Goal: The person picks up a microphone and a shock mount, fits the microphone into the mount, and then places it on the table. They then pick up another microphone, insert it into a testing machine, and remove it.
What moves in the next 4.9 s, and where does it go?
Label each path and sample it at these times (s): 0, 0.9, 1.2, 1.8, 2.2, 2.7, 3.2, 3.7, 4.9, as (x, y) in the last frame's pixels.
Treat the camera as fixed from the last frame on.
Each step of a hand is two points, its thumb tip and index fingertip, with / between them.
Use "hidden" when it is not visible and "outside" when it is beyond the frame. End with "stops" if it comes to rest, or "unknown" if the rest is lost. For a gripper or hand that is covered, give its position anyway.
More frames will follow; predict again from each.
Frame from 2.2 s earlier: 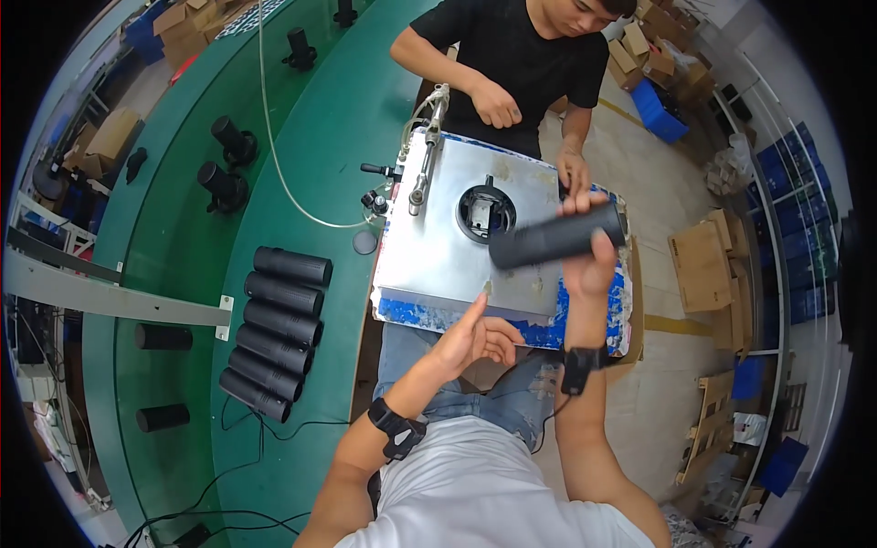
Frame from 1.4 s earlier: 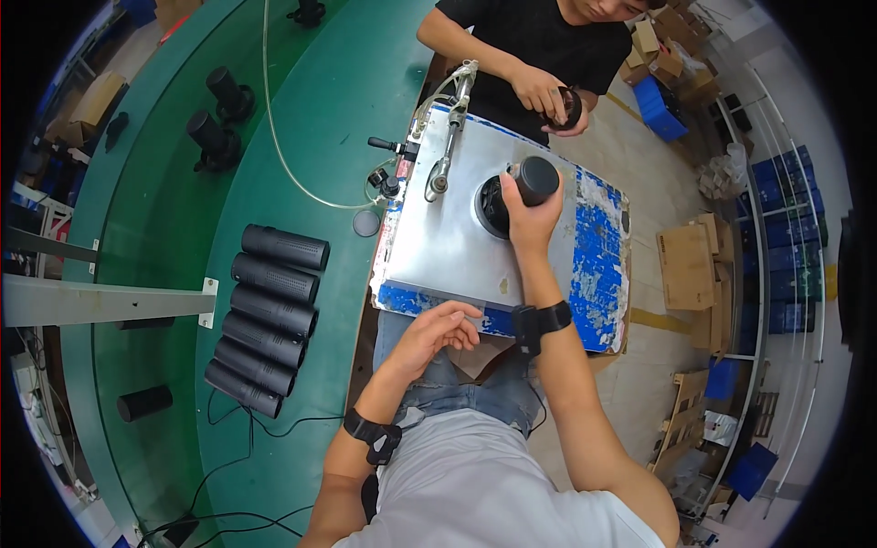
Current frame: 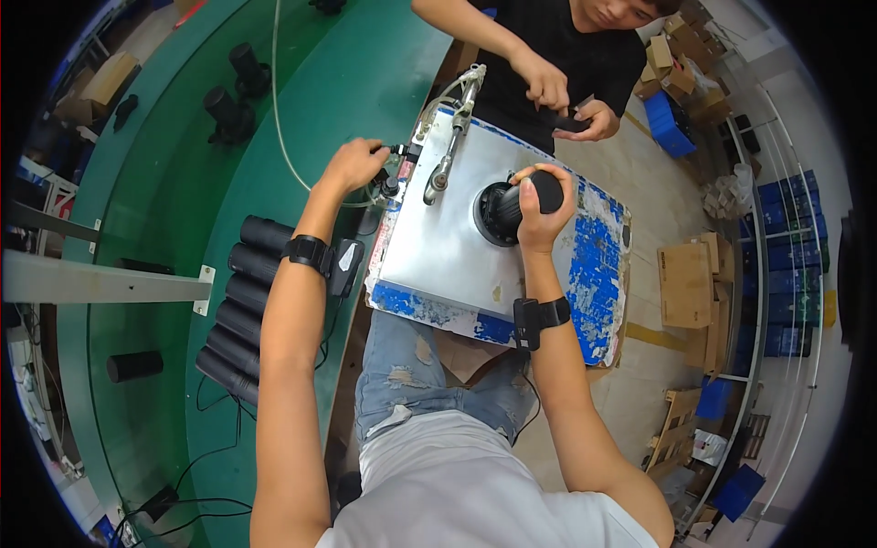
black cylindrical microphone: (532, 196) (131, 207) (160, 198) (226, 144) stops
black cylindrical microphone: (145, 266) (145, 266) (145, 266) (252, 316) (350, 349) (470, 379) (545, 324) (557, 350) (527, 185)
black ring shock mount: (497, 215) (180, 199) (193, 214) (237, 158) stops
left hand: (385, 154)/(377, 147) (183, 161)/(148, 169) (188, 179)/(159, 193) (149, 220)/(144, 220) (120, 197)/(113, 188) (483, 396)/(522, 369) (506, 377)/(515, 348) (482, 342)/(526, 398) (436, 335)/(451, 336)
right hand: (526, 181)/(537, 167) (502, 351)/(501, 335) (519, 374)/(524, 364) (529, 391)/(533, 382) (541, 376)/(546, 368) (534, 374)/(488, 348) (606, 341)/(585, 301) (630, 388)/(616, 320) (526, 177)/(548, 162)

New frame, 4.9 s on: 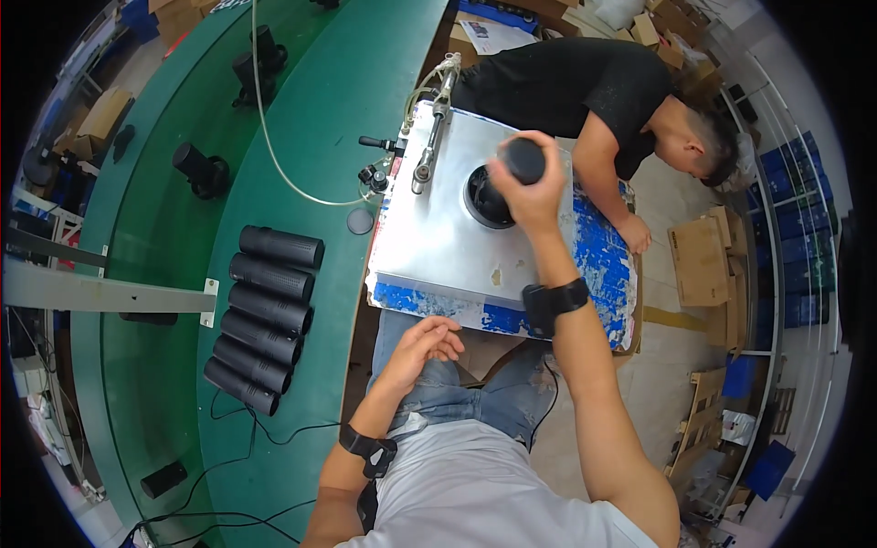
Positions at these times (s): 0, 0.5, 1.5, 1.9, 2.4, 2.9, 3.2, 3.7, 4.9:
black cylindrical microphone: (517, 167) (518, 177) (515, 177) (523, 165) (544, 221) (542, 267) (500, 272) (498, 256) (203, 175)
black ring shock mount: (489, 199) (489, 199) (489, 199) (507, 184) (521, 315) (505, 367) (476, 369) (467, 306) (214, 187)
left hand: (439, 328)/(455, 330) (430, 303)/(446, 298) (370, 140)/(362, 148) (371, 143)/(361, 121) (527, 357)/(496, 228) (471, 351)/(535, 343) (479, 347)/(515, 341) (425, 364)/(411, 313) (148, 206)/(138, 208)
right hand: (511, 156)/(532, 138) (501, 179)/(507, 150) (494, 179)/(511, 155) (557, 145)/(564, 129) (630, 368)/(644, 198) (667, 481)/(645, 271) (635, 472)/(610, 298) (495, 379)/(537, 304) (543, 367)/(548, 349)

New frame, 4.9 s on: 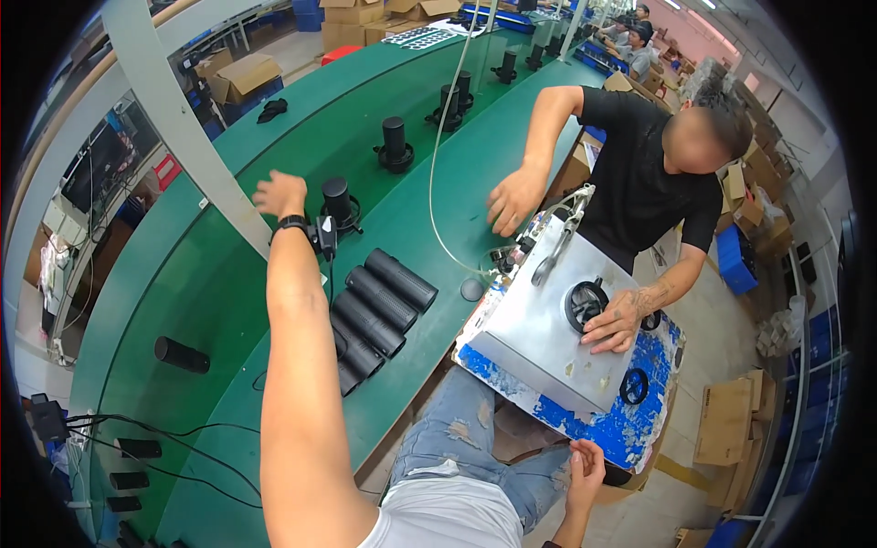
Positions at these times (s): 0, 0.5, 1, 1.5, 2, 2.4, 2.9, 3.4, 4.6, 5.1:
black cylindrical microphone: hidden hidden (517, 357) (598, 373) (611, 388) (630, 292) (615, 287) (613, 293) (613, 293) (655, 321)
black ring shock mount: (586, 304) (586, 304) (586, 304) (586, 304) (586, 304) (586, 304) (586, 304) (586, 304) (586, 304) (605, 336)
left hand: (291, 179)/(278, 175) (286, 180)/(284, 176) (528, 342)/(530, 343) (554, 419)/(555, 375) (551, 416)/(563, 370) (529, 394)/(537, 389) (530, 400)/(537, 400) (525, 410)/(531, 409) (502, 229)/(496, 229) (577, 365)/(585, 285)
right hand: (575, 456)/(583, 443) (576, 461)/(587, 446) (593, 419)/(583, 384) (630, 385)/(619, 345) (659, 417)/(657, 356) (642, 284)/(655, 267) (601, 283)/(622, 277) (593, 289)/(610, 279) (596, 289)/(613, 281) (673, 324)/(688, 273)

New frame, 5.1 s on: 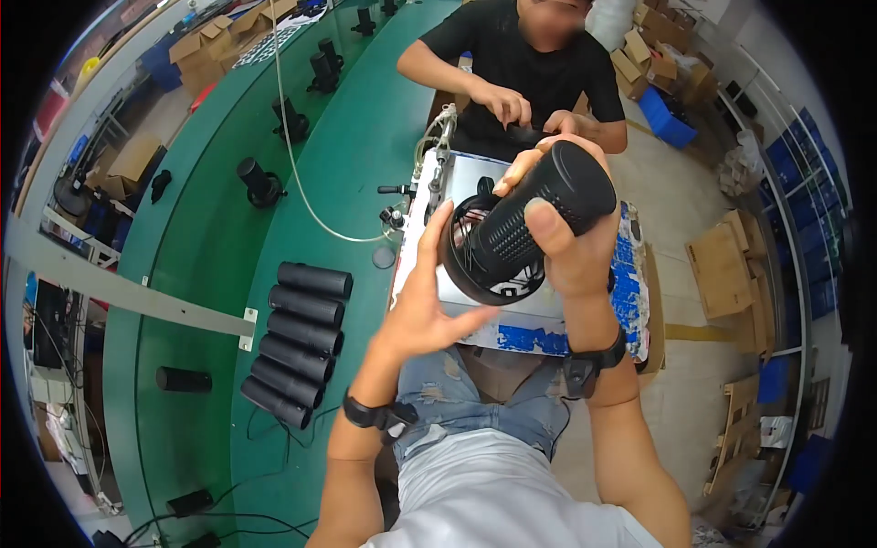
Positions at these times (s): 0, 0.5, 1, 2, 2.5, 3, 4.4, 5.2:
black cylindrical microphone: (537, 212) (577, 283) (551, 278) (474, 314) (230, 225) (228, 204) stops
black cylindrical microphone: (184, 379) (184, 379) (184, 379) (184, 379) (184, 379) (184, 379) (315, 335) (595, 303)
black ring shock mount: (491, 252) (519, 316) (525, 363) (466, 353) (251, 235) (239, 220) stops
left hand: (485, 292)/(451, 208) (526, 348)/(481, 276) (529, 411)/(499, 292) (463, 370)/(441, 319) (233, 234)/(204, 239) (232, 264)/(210, 245) (248, 295)/(288, 248) (518, 296)/(567, 321)
right hand: (539, 210)/(552, 142) (644, 372)/(625, 239) (595, 398)/(611, 257) (476, 375)/(489, 312) (523, 394)/(520, 370) (517, 389)/(514, 370) (510, 361)/(498, 327) (656, 303)/(625, 240)

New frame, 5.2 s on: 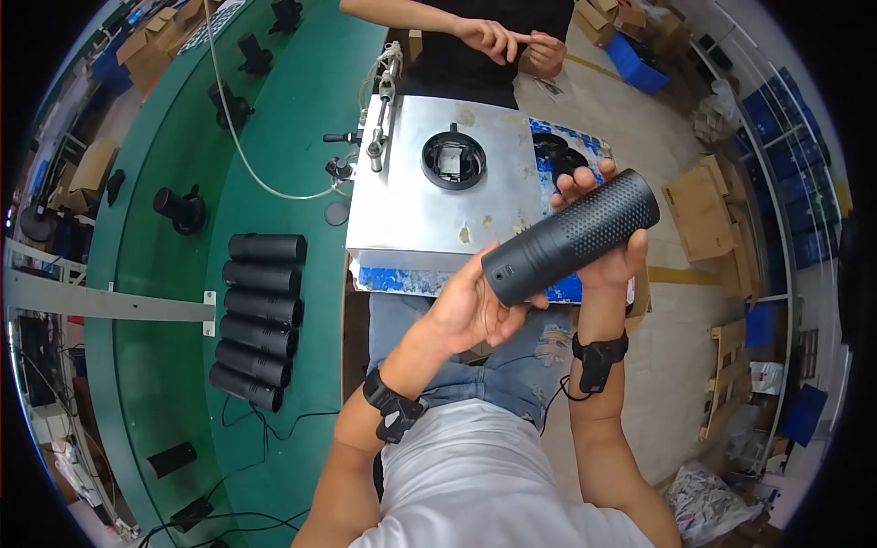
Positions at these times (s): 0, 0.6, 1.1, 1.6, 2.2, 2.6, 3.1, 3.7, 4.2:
black cylindrical microphone: (570, 237) (498, 143) (466, 124) (466, 130) (467, 135) (466, 134) (465, 134) (503, 30) (531, 179)
black ring shock mount: (452, 160) (452, 160) (452, 160) (452, 160) (452, 160) (452, 160) (452, 160) (448, 69) (472, 246)
left hand: (479, 236)/(539, 260) (428, 252)/(471, 259) (403, 264)/(424, 261) (392, 218)/(396, 212) (397, 217)/(397, 209) (398, 216)/(399, 208) (324, 128)/(319, 126) (366, 173)/(326, 113) (483, 285)/(408, 171)
right hand: (644, 230)/(598, 160) (515, 133)/(520, 100) (447, 122)/(458, 103) (444, 129)/(458, 114) (449, 131)/(462, 114) (455, 143)/(451, 120) (450, 134)/(454, 117) outside (535, 172)/(548, 66)

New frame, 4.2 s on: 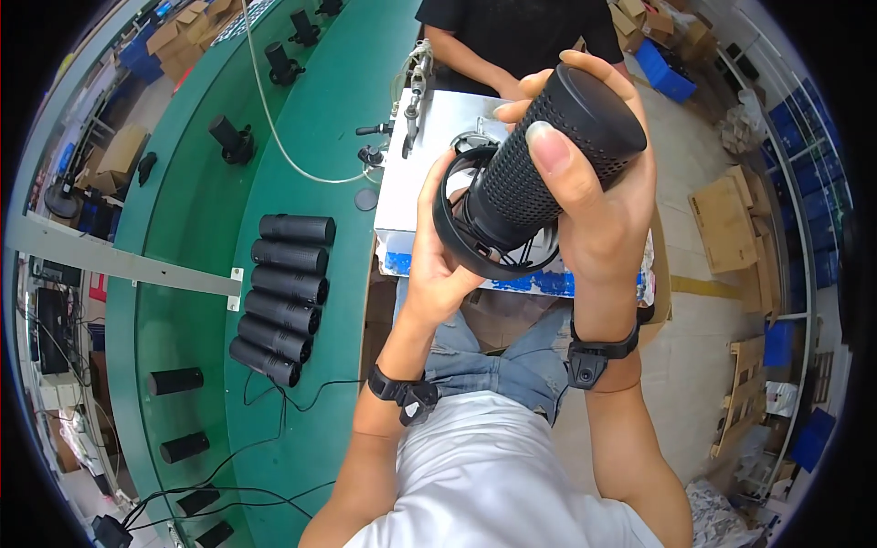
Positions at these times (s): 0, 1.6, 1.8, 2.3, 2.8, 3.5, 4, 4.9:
black cylindrical microphone: (551, 158) (584, 237) (593, 215) (576, 231) (569, 222) (489, 277) (205, 197) (192, 215)
black ring shock mount: (496, 219) (529, 303) (540, 267) (527, 297) (521, 281) (471, 296) (232, 207) (207, 222)
left hand: (505, 258)/(441, 153) (480, 261)/(523, 245) (493, 254)/(523, 223) (491, 259)/(533, 244) (491, 254)/(521, 239) (464, 320)/(436, 258) (221, 187)/(189, 197) (103, 315)/(93, 302)
right hand: (549, 140)/(565, 57) (654, 277)/(600, 120) (603, 231)/(627, 119) (626, 265)/(615, 129) (575, 255)/(613, 130) (483, 303)/(508, 212) (493, 336)/(485, 300) (503, 348)/(502, 328)

